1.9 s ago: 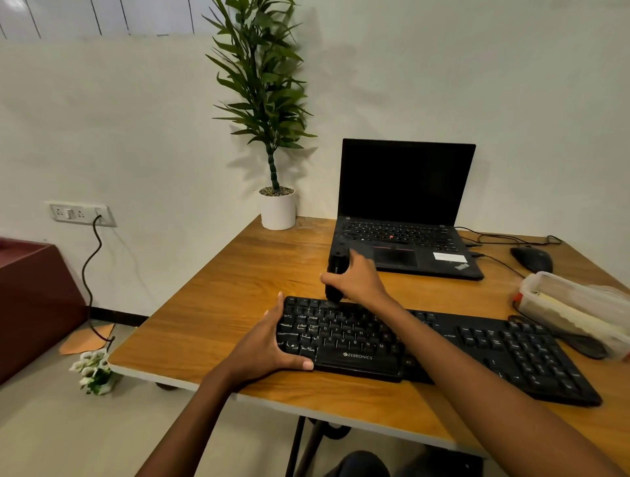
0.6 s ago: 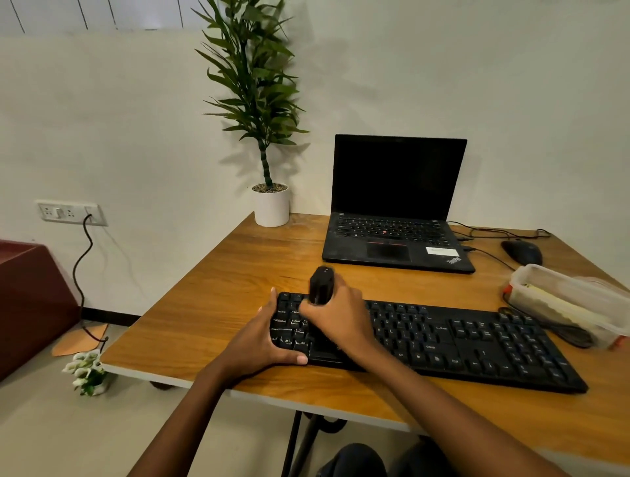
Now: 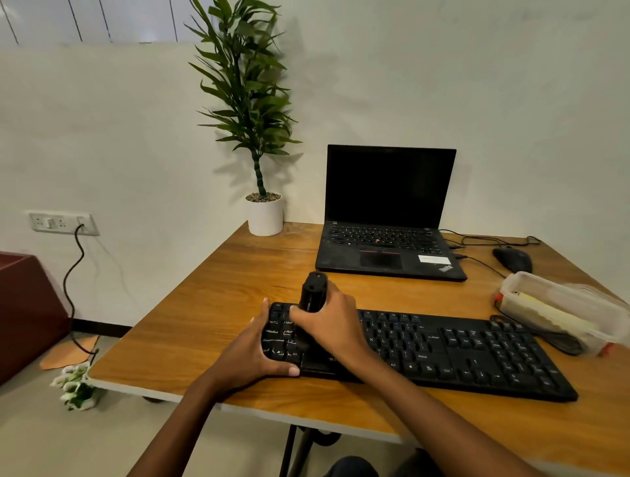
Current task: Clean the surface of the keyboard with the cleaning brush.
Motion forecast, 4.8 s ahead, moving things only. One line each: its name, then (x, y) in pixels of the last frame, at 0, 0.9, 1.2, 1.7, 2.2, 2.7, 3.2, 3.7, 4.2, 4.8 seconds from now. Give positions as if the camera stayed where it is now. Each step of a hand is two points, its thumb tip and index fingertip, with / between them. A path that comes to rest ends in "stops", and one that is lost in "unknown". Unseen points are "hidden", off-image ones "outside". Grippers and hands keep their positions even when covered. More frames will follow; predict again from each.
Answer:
black cleaning brush: (312, 301) (295, 321) (325, 274) (318, 281) (298, 299) (305, 285) (299, 301) (312, 282) (306, 302) (299, 309)
right hand: (289, 308)/(304, 298) (274, 333)/(288, 311) (307, 270)/(323, 260) (298, 284)/(311, 274) (278, 309)/(290, 296) (284, 296)/(296, 284) (279, 312)/(292, 300) (293, 289)/(306, 280) (285, 312)/(301, 298) (277, 317)/(292, 308)

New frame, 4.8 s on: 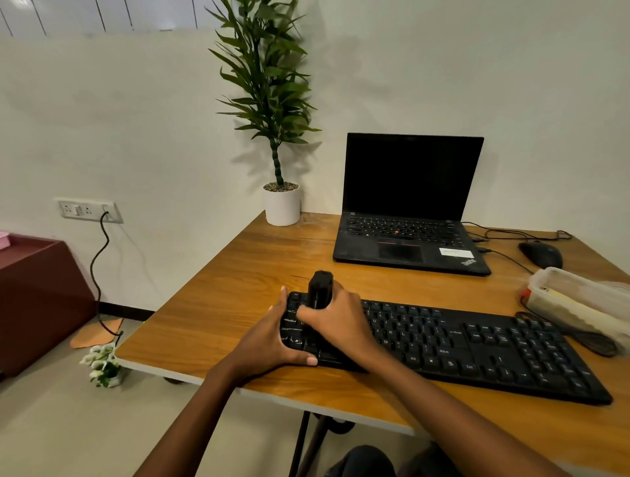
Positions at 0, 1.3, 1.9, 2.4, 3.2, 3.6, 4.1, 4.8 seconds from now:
black cleaning brush: (318, 298) (322, 292) (315, 285) (320, 266) (316, 283) (315, 284) (314, 306) (294, 287)
left hand: (321, 360)/(282, 282) (320, 359)/(282, 284) (322, 361)/(283, 285) (323, 360)/(282, 284) (323, 361)/(281, 282) (323, 361)/(282, 281) (323, 359)/(282, 279) (311, 354)/(259, 279)
right hand: (296, 305)/(310, 297) (297, 303)/(312, 294) (296, 288)/(307, 282) (298, 271)/(313, 261) (295, 290)/(309, 278) (296, 291)/(308, 281) (293, 322)/(302, 301) (275, 304)/(284, 288)

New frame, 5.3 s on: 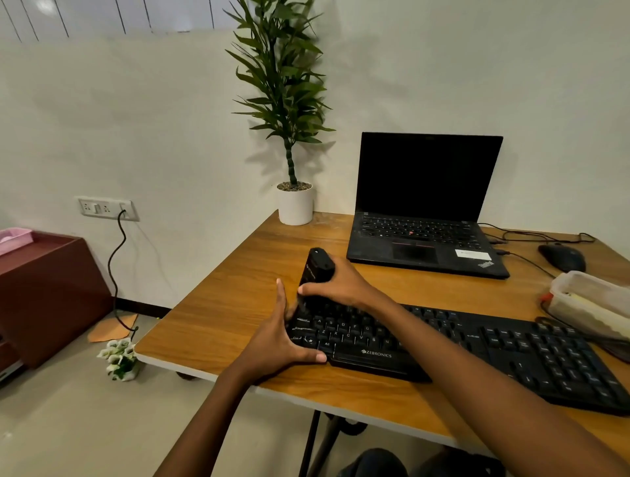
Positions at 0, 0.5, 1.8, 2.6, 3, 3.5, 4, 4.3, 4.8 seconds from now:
black cleaning brush: (315, 275) (320, 274) (321, 285) (326, 283) (319, 277) (314, 281) (312, 289) stops
right hand: (299, 293)/(307, 281) (306, 289)/(312, 279) (301, 295)/(311, 288) (306, 293)/(316, 287) (301, 288)/(313, 281) (300, 297)/(306, 282) (306, 308)/(303, 282) stops

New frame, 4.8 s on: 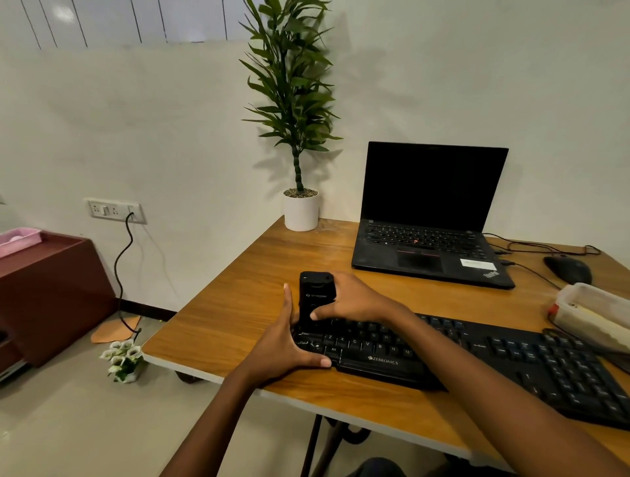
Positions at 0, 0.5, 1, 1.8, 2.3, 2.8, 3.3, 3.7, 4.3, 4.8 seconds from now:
black cleaning brush: (317, 299) (313, 300) (313, 296) (310, 304) (313, 307) (304, 307) (322, 309) (332, 273) (320, 302) (315, 301)
left hand: (328, 359)/(282, 283) (332, 362)/(288, 281) (329, 362)/(286, 281) (330, 360)/(285, 279) (329, 361)/(286, 282) (329, 361)/(299, 289) (325, 360)/(287, 284) (326, 360)/(282, 284) (325, 360)/(285, 282) (327, 360)/(288, 282)
right hand: (311, 315)/(306, 286) (306, 314)/(307, 274) (304, 310)/(307, 270) (305, 311)/(310, 272) (303, 315)/(305, 277) (295, 321)/(298, 281) (312, 327)/(312, 285) (332, 287)/(334, 257) (310, 321)/(310, 288) (306, 317)/(309, 292)

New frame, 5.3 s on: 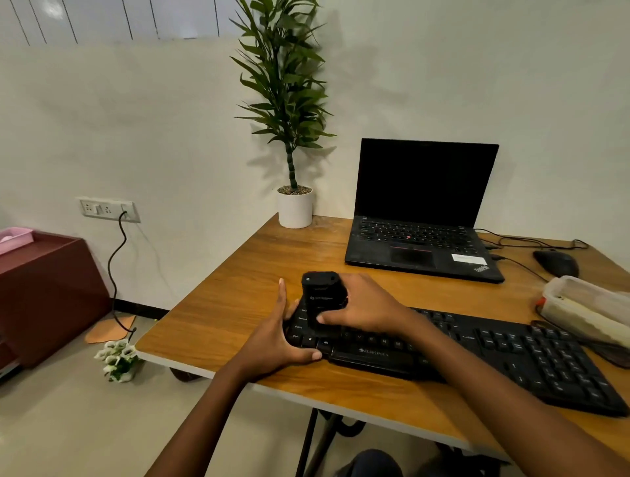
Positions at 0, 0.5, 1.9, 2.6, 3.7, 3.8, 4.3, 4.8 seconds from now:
black cleaning brush: (324, 301) (333, 286) (349, 288) (341, 274) (361, 281) (397, 283) (372, 290) (346, 292)
left hand: (319, 354)/(278, 277) (320, 354)/(275, 277) (319, 352)/(271, 277) (321, 353)/(274, 277) (326, 351)/(325, 269) (325, 351)/(324, 271) (330, 354)/(320, 272) (334, 352)/(321, 277)
right hand: (316, 318)/(312, 288) (324, 306)/(323, 278) (350, 305)/(343, 283) (338, 291)/(338, 269) (352, 288)/(364, 268) (387, 293)/(400, 275) (359, 297)/(371, 281) (336, 311)/(339, 282)

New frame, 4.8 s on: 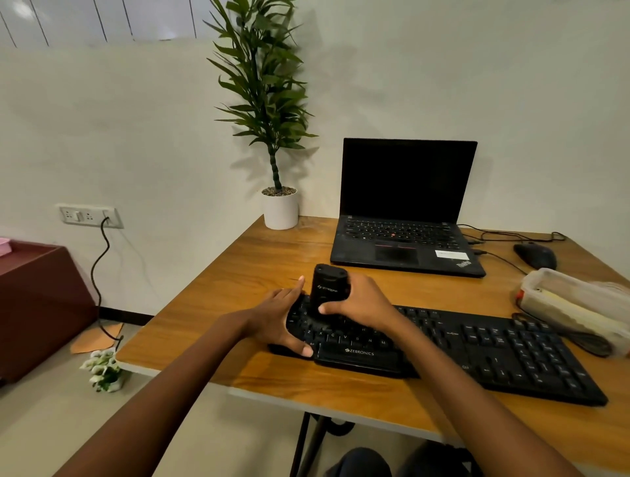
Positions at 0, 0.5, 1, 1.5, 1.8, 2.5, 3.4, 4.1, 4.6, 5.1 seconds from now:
black cleaning brush: (329, 292) (329, 297) (356, 306) (374, 291) (457, 315) (465, 307) (428, 281) (540, 309) (491, 312) (494, 302)
left hand: (317, 352)/(305, 277) (318, 357)/(306, 277) (314, 350)/(307, 276) (342, 352)/(347, 273) (349, 356)/(358, 271) (351, 356)/(356, 269) (352, 353)/(360, 271) (421, 370)/(435, 285) (411, 369)/(425, 284) (412, 371)/(426, 284)
right hand: (319, 312)/(322, 282) (320, 316)/(319, 285) (351, 327)/(344, 295) (367, 311)/(363, 282) (451, 338)/(441, 303) (465, 326)/(452, 300) (425, 299)/(422, 273) (536, 327)/(528, 300) (488, 330)/(481, 298) (483, 318)/(479, 285)

